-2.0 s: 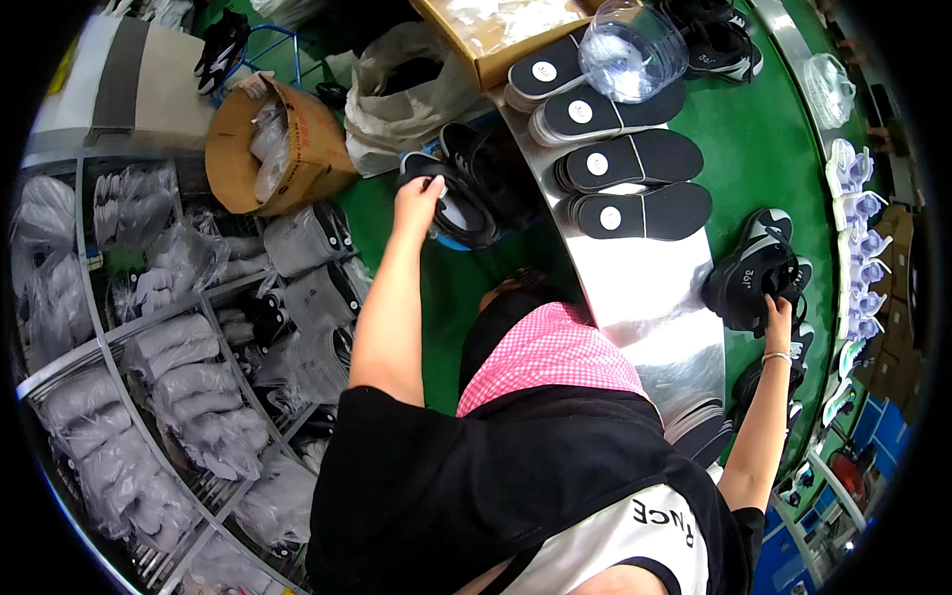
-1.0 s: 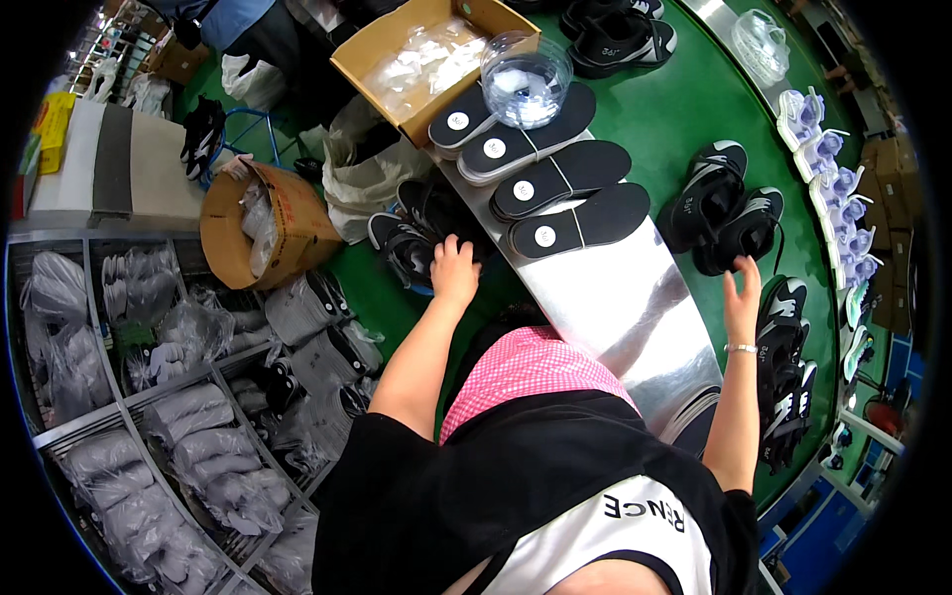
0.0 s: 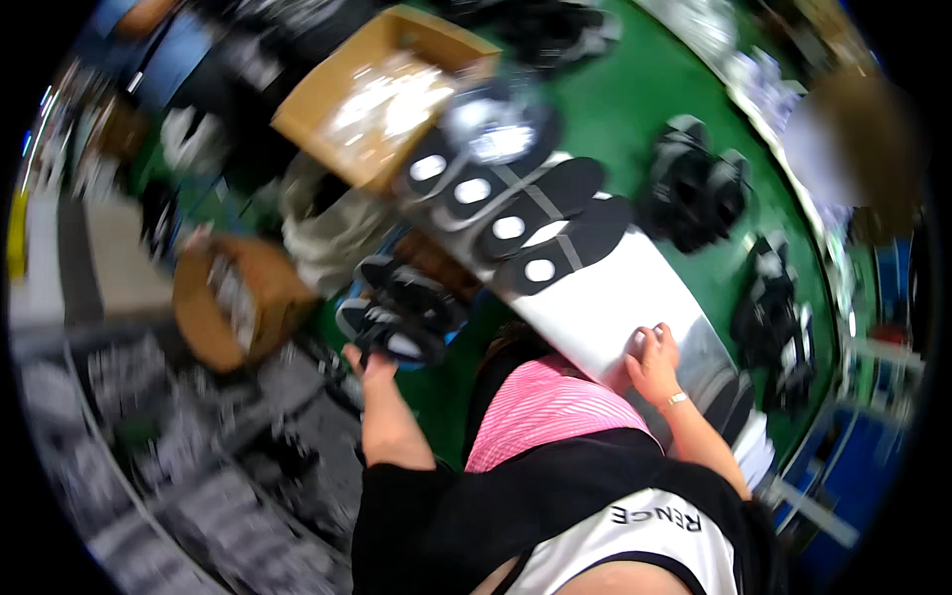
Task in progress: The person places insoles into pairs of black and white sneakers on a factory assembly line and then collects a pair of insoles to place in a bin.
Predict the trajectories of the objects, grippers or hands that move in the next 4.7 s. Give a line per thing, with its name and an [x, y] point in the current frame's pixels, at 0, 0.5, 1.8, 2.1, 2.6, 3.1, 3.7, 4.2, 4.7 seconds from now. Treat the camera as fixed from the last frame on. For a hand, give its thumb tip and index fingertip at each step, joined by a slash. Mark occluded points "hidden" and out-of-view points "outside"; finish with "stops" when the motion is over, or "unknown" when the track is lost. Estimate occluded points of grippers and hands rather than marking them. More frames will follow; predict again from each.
black and white left sneaker: [759, 305] [759, 305] [675, 292] [679, 293] [665, 299] [672, 292] [674, 291] [669, 294] [665, 295]
black and white right sneaker: hidden [780, 304] [711, 338] stops
black insole: hidden [703, 423] [718, 406] [701, 417] [717, 399] [679, 338] hidden hidden hidden
left hand: [346, 340]/[376, 321] [275, 271]/[246, 275] [662, 343]/[665, 307] [690, 329]/[699, 320] [702, 296]/[692, 295] [704, 281]/[693, 279] [690, 273]/[686, 277] [686, 270]/[680, 272] [694, 285]/[687, 284]
right hand: [631, 360]/[643, 330] [745, 326]/[764, 314] [700, 414]/[715, 409] [682, 431]/[701, 429] [725, 418]/[729, 419] [672, 363]/[686, 356] [648, 335]/[647, 326] [631, 323]/[629, 317] [645, 358]/[642, 348]

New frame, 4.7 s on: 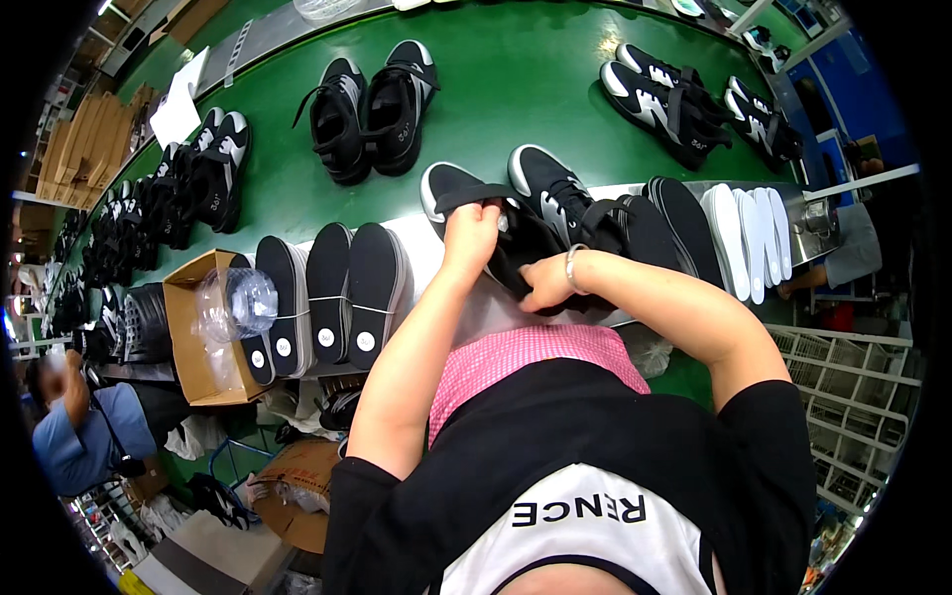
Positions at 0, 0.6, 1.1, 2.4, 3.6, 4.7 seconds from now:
black and white left sneaker: [488, 231] [473, 232] [458, 231] stops
black and white right sneaker: [565, 208] [565, 208] [565, 208] [552, 236] [542, 230] [554, 234]
black insole: [687, 231] [687, 231] [687, 231] [687, 297] hidden [588, 271]
left hand: [495, 198]/[496, 200] [481, 192]/[480, 199] [268, 268]/[259, 258] [559, 203]/[545, 190] [564, 203]/[551, 185] [570, 208]/[568, 198]
right hand: [520, 298]/[525, 282] [516, 243]/[508, 249] [620, 291]/[630, 272] [676, 280]/[673, 300] [579, 272]/[579, 269] [581, 227]/[581, 240]

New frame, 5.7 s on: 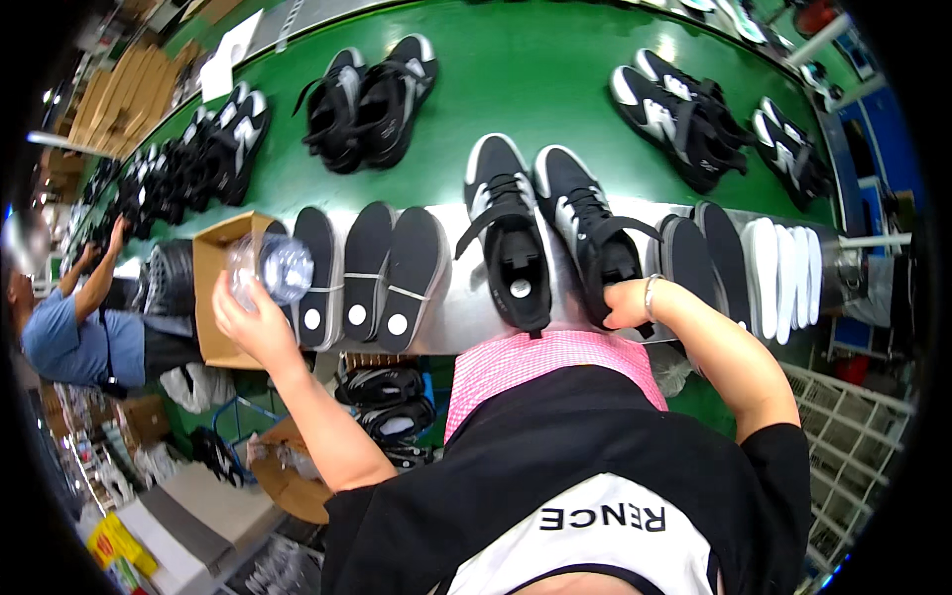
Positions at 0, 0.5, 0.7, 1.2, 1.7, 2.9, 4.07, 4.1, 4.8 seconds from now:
black and white left sneaker: [507, 231] [491, 205] [480, 128] [455, 71] stops
black and white right sneaker: [588, 231] [563, 222] [565, 157] [512, 81] stops
black and white left sneaker: [666, 128] [666, 128] [666, 128] [658, 135] [584, 195] [555, 239] [539, 241] [538, 242] [546, 245]
black and white right sneaker: [689, 98] [689, 98] [689, 98] [686, 99] [643, 189] [630, 228] stops
black insole: [613, 269] [595, 196] [586, 166] [559, 93] hidden hidden hidden hidden hidden
black insole: [689, 268] [689, 268] [689, 268] [689, 268] [689, 268] [582, 280] hidden hidden hidden
left hand: [251, 283]/[230, 274] [559, 245]/[539, 219] [535, 145]/[525, 128] [548, 180]/[541, 152] [618, 279]/[565, 210] [574, 201]/[560, 205] [568, 205]/[559, 213] stops
right hand: [614, 323]/[621, 319] [596, 290]/[591, 279] [677, 179]/[674, 171] [706, 154]/[703, 145] [629, 261]/[640, 255] [590, 288]/[590, 283] [580, 288]/[576, 284] [582, 289]/[578, 285] [597, 319]/[593, 313]

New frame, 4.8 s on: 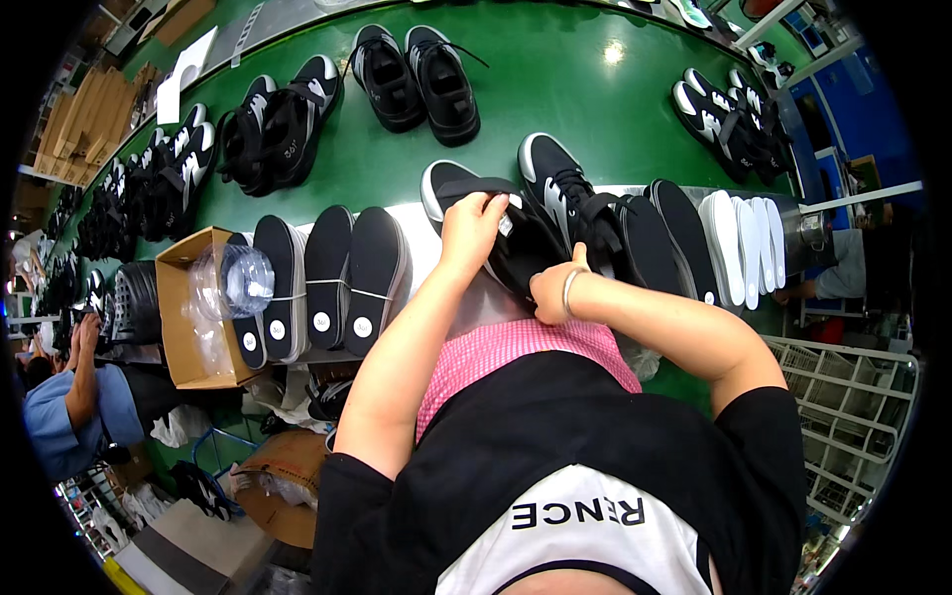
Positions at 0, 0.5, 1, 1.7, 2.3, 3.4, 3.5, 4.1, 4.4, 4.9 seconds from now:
black and white left sneaker: [491, 235] [500, 234] [471, 223] stops
black and white right sneaker: [571, 205] [571, 205] [571, 205] [562, 209] [567, 244] stops
black insole: [684, 241] [684, 241] [684, 241] [716, 229] [721, 299] hidden hidden [611, 271] [628, 275] [628, 275]
left hand: [505, 193]/[500, 196] [515, 195]/[510, 203] [486, 234]/[488, 228] [603, 259]/[590, 179] [585, 207]/[573, 201] [580, 212]/[572, 208] [581, 212]/[573, 208] [586, 212]/[575, 209] [590, 223]/[583, 220] [583, 219]/[578, 220]
right hand: [550, 303]/[546, 298] [512, 225]/[512, 241] [614, 239]/[608, 230] [710, 243]/[714, 250] [711, 299]/[706, 317] [591, 294]/[591, 289] [590, 291]/[591, 287] [608, 325]/[613, 311] [595, 243]/[585, 257] [588, 244]/[582, 255]

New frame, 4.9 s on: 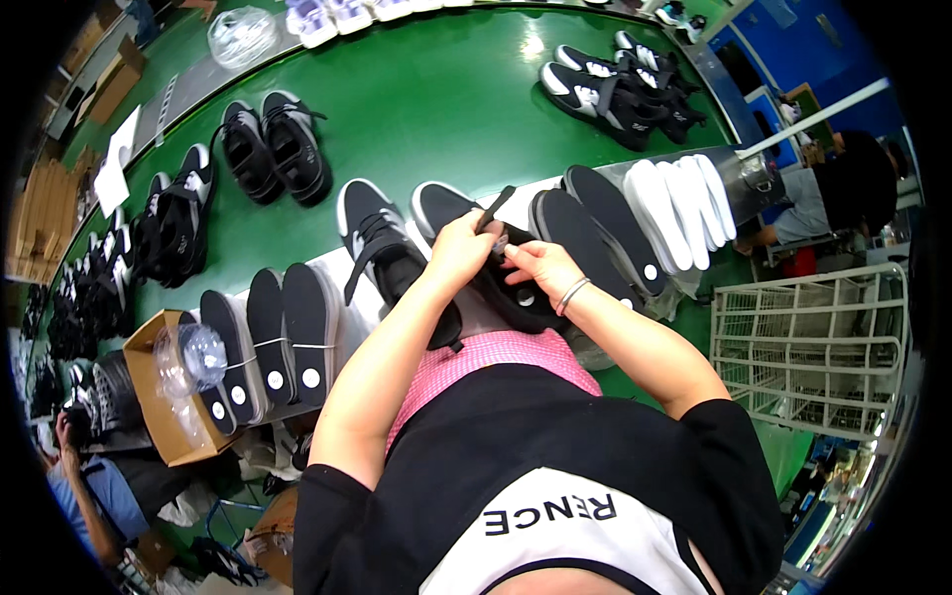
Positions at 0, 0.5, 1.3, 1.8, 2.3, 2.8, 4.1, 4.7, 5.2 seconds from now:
black and white left sneaker: [387, 256] [387, 256] [387, 256] [360, 190] [284, 143] stops
black and white right sneaker: [485, 256] [472, 253] [458, 238] [446, 196] hidden hidden [330, 138] stops
black and white left sneaker: [595, 106] [595, 106] [595, 106] [595, 106] [595, 106] [520, 78] [430, 262] [417, 258] [420, 258]
black and white right sneaker: [610, 80] [610, 80] [610, 80] [610, 80] [610, 80] [579, 80] [464, 207] stops
black insole: [577, 241] [577, 241] [577, 241] [577, 241] [577, 241] [577, 241] [572, 230] [474, 285] [473, 287]
left hand: [495, 228]/[493, 229] [478, 218]/[472, 210] [223, 335]/[185, 326] [394, 237]/[369, 207] [394, 197]/[383, 167] [432, 213]/[421, 191] [431, 209]/[423, 211] [423, 214]/[417, 225] [428, 214]/[424, 222]
right hand: [506, 251]/[505, 262] [533, 250]/[528, 257] [500, 278]/[497, 256] [511, 242]/[505, 231] [614, 112]/[616, 101] [552, 121]/[552, 122] [575, 256]/[586, 252] [495, 317]/[508, 284] [469, 287]/[465, 284]

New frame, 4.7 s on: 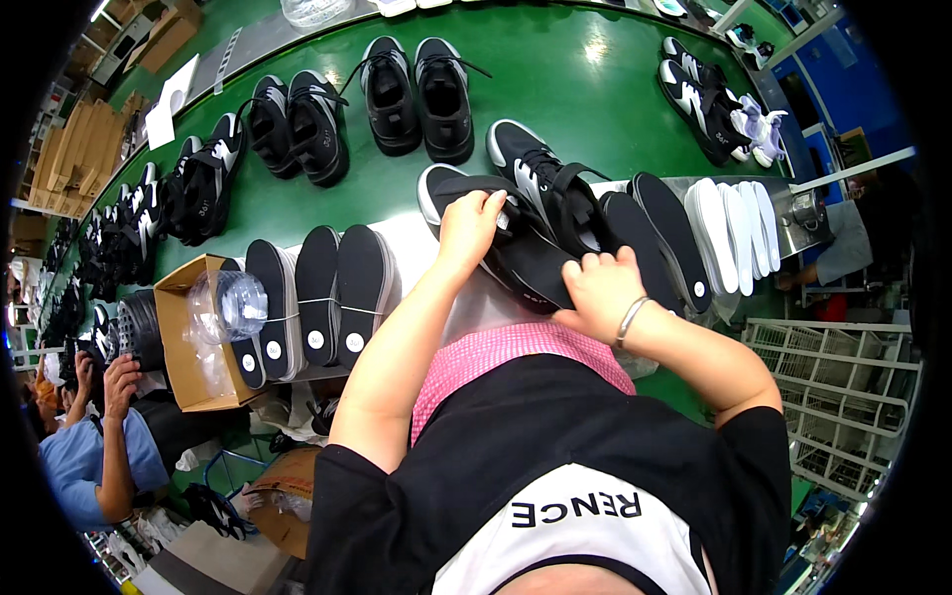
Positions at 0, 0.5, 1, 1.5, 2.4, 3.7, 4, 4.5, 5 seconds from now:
black and white left sneaker: [488, 235] [491, 235] [492, 237] [495, 239] [453, 222] stops
black and white right sneaker: [547, 187] [547, 187] [547, 187] [547, 187] [547, 187] [545, 218] stops
black insole: [671, 238] [671, 238] [671, 238] [671, 238] [671, 238] [673, 282] [573, 244] [577, 248] hidden
left hand: [502, 192]/[492, 203] [507, 193]/[499, 201] [506, 192]/[497, 199] [510, 203]/[504, 207] [379, 250]/[384, 242] [559, 195]/[546, 185] [567, 202]/[557, 193] stops
right hand: [558, 306]/[575, 276] [531, 273]/[527, 270] [540, 284]/[538, 276] [509, 264]/[510, 268] [583, 256]/[587, 245] [663, 278]/[666, 297] [586, 268]/[592, 263] [598, 272]/[596, 268] [574, 260]/[578, 262]

